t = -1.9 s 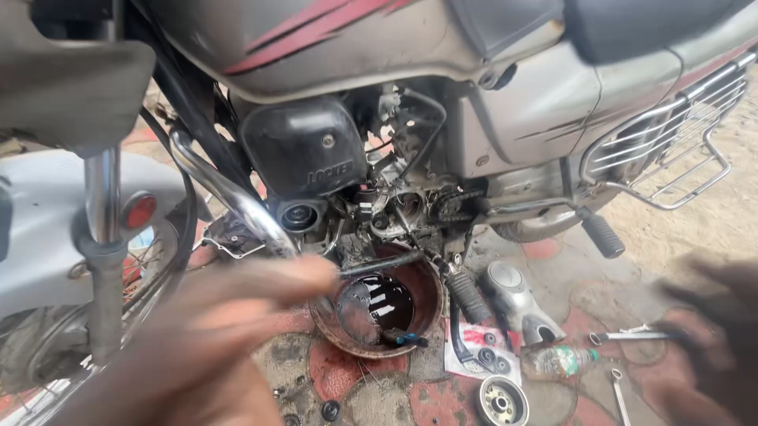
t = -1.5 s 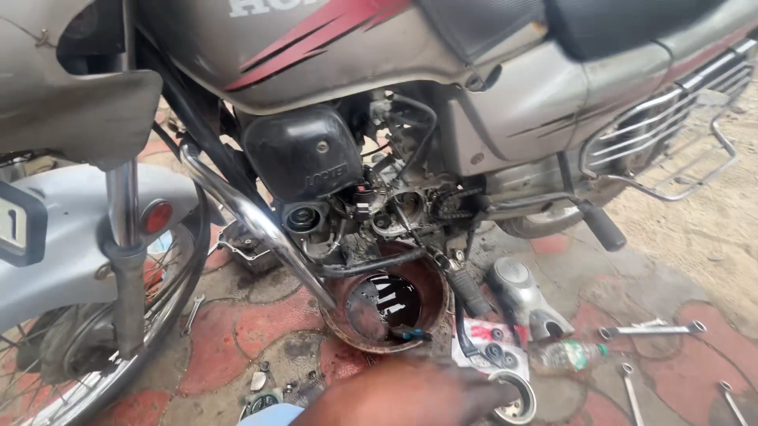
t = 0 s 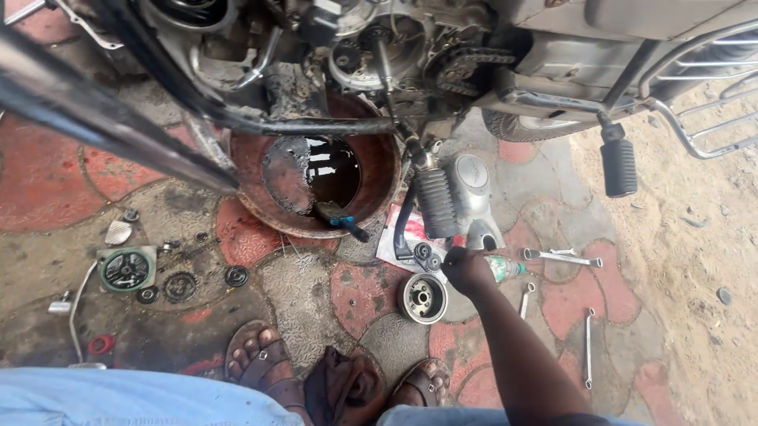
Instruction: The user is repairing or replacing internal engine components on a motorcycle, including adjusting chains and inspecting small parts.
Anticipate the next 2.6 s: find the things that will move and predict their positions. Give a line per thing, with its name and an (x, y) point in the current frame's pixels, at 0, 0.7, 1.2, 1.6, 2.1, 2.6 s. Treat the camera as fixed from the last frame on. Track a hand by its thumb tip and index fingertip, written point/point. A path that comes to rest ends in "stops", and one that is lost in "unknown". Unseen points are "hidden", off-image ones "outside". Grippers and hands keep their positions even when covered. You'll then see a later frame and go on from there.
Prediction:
small clear plastic bag: hidden hidden hidden hidden (498, 276) (352, 385)
metal timing chain loop: hidden hidden hidden hidden (502, 288) (341, 403)
right hand: (433, 269)/(443, 267) (442, 238)/(440, 229) (424, 265)/(427, 243) (433, 265)/(435, 240) (492, 272)/(487, 267) (400, 354)/(392, 347)

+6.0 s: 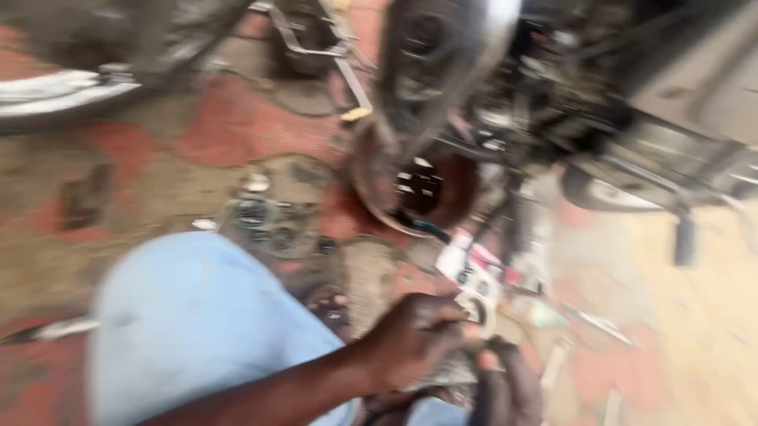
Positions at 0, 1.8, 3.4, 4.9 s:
small clear plastic bag: (444, 369) hidden hidden (496, 344)
metal timing chain loop: (444, 373) (492, 356) hidden outside
left hand: (496, 352)/(493, 355) (504, 301)/(513, 310) (431, 382)/(430, 370) (463, 320)/(464, 312)
right hand: (498, 366)/(492, 355) (522, 393)/(529, 405) unknown

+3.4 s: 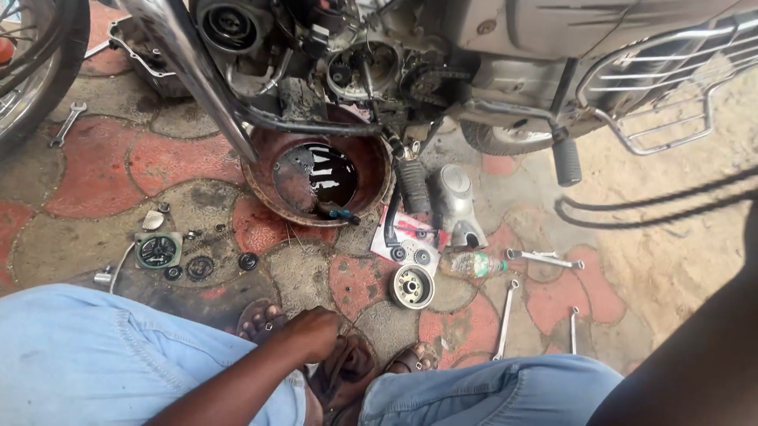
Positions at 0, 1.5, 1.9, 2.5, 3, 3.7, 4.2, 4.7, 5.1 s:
metal timing chain loop: hidden (486, 117) (421, 174) (433, 170) (427, 147) (389, 161) (384, 153) (344, 267) (333, 207)
left hand: (333, 343)/(332, 333) (345, 276)/(347, 268) (393, 228)/(387, 174) (388, 241)/(399, 245) (367, 253)/(372, 239) (369, 204)/(377, 200) (319, 176)/(325, 170) (321, 216)/(316, 218) (329, 198)/(330, 198)

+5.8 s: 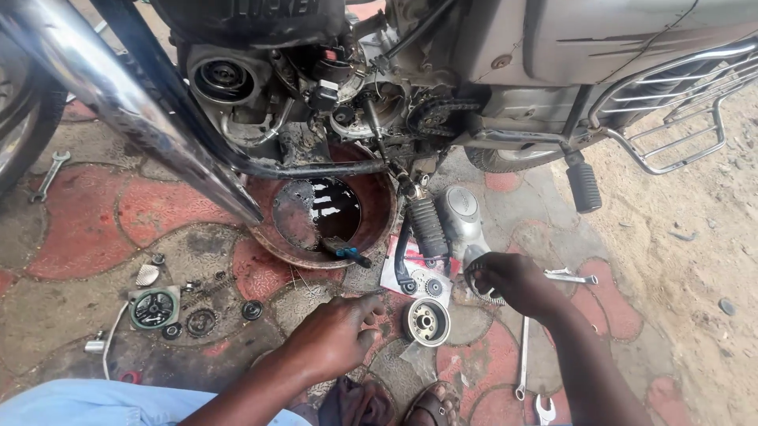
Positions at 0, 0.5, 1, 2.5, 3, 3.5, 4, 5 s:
metal timing chain loop: (476, 282) (422, 275) hidden hidden hidden hidden hidden hidden
thin purple tube: hidden hidden hidden (421, 291) (378, 261) (394, 305) (395, 298) (397, 296)
left hand: (373, 336)/(377, 305) (363, 361)/(366, 339) (343, 374)/(346, 351) (386, 301)/(379, 312) (348, 266)/(336, 269) (348, 333)/(345, 335) (352, 328)/(351, 329) (355, 330)/(352, 332)
right hand: (476, 273)/(472, 276) (441, 272)/(441, 273) (434, 229)/(428, 216) (449, 314)/(436, 323) (472, 259)/(462, 257) (431, 251)/(438, 247) (417, 262)/(425, 251) (430, 247)/(438, 238)

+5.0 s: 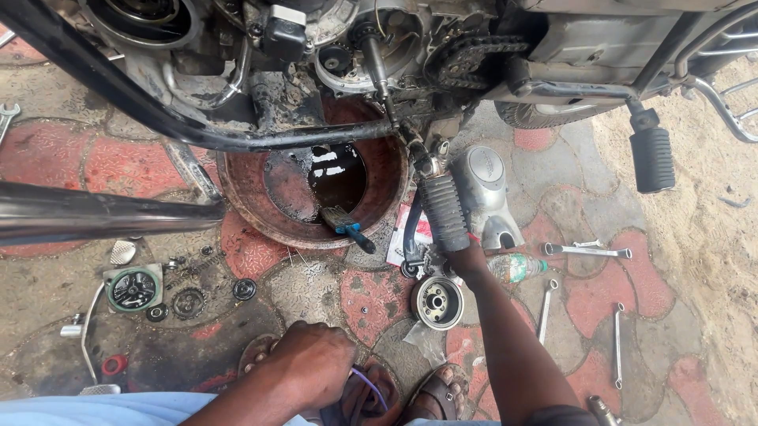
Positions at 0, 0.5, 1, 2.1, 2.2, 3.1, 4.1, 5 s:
thin purple tube: (371, 386) (366, 392) (380, 371) (585, 207) stops
dark maroon rag: (367, 400) (367, 400) (367, 400) (367, 400) (343, 399) (398, 321) (405, 258) (424, 276)
small silver sprocket: hidden (436, 251) (508, 222) stops
left hand: (329, 375)/(326, 375) (323, 374)/(323, 371) (336, 360)/(338, 356) (333, 335)/(347, 313) (331, 335)/(347, 310) (442, 342)/(439, 319) (450, 248)/(443, 227) (442, 251)/(423, 252)
right hand: (438, 250)/(448, 238) (451, 250)/(451, 246) (415, 316)/(412, 313) (391, 363)/(422, 370) (351, 397)/(384, 393) (432, 313)/(413, 297) (420, 290)/(406, 270) (437, 278)/(443, 250)

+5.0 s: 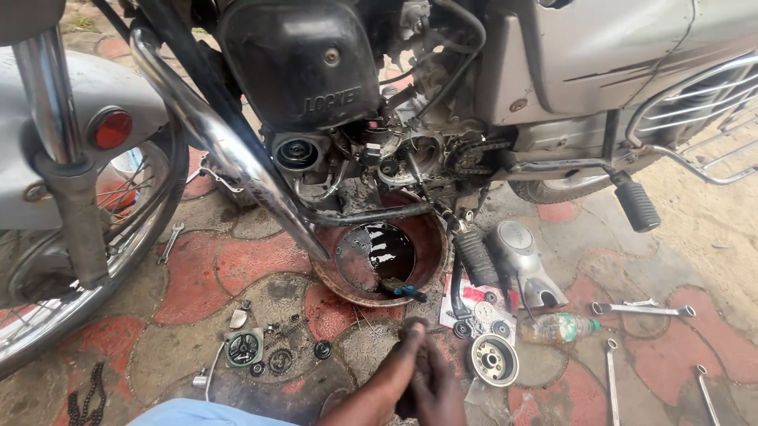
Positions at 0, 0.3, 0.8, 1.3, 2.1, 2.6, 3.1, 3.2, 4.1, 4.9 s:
metal timing chain loop: hidden hidden hidden hidden hidden hidden hidden hidden (516, 315) (400, 323)
dark maroon rag: (415, 355) (421, 366) (431, 350) (395, 382) (382, 402) stops
left hand: (426, 333)/(417, 337) (399, 308)/(412, 307) (427, 342)/(430, 336) (391, 349)/(400, 362) (340, 376)/(361, 345) (318, 347)/(342, 326) (323, 357)/(352, 339) (325, 352)/(353, 338) (346, 349)/(365, 325) (394, 322)/(401, 314)
right hand: (423, 356)/(432, 335) (383, 397)/(401, 379) (416, 376)/(415, 396) (379, 389)/(419, 353) (447, 373)/(448, 377) (446, 337)/(457, 334) (453, 340)/(461, 339) (459, 336)/(465, 336) (513, 320)/(524, 321) (378, 348)/(390, 305)

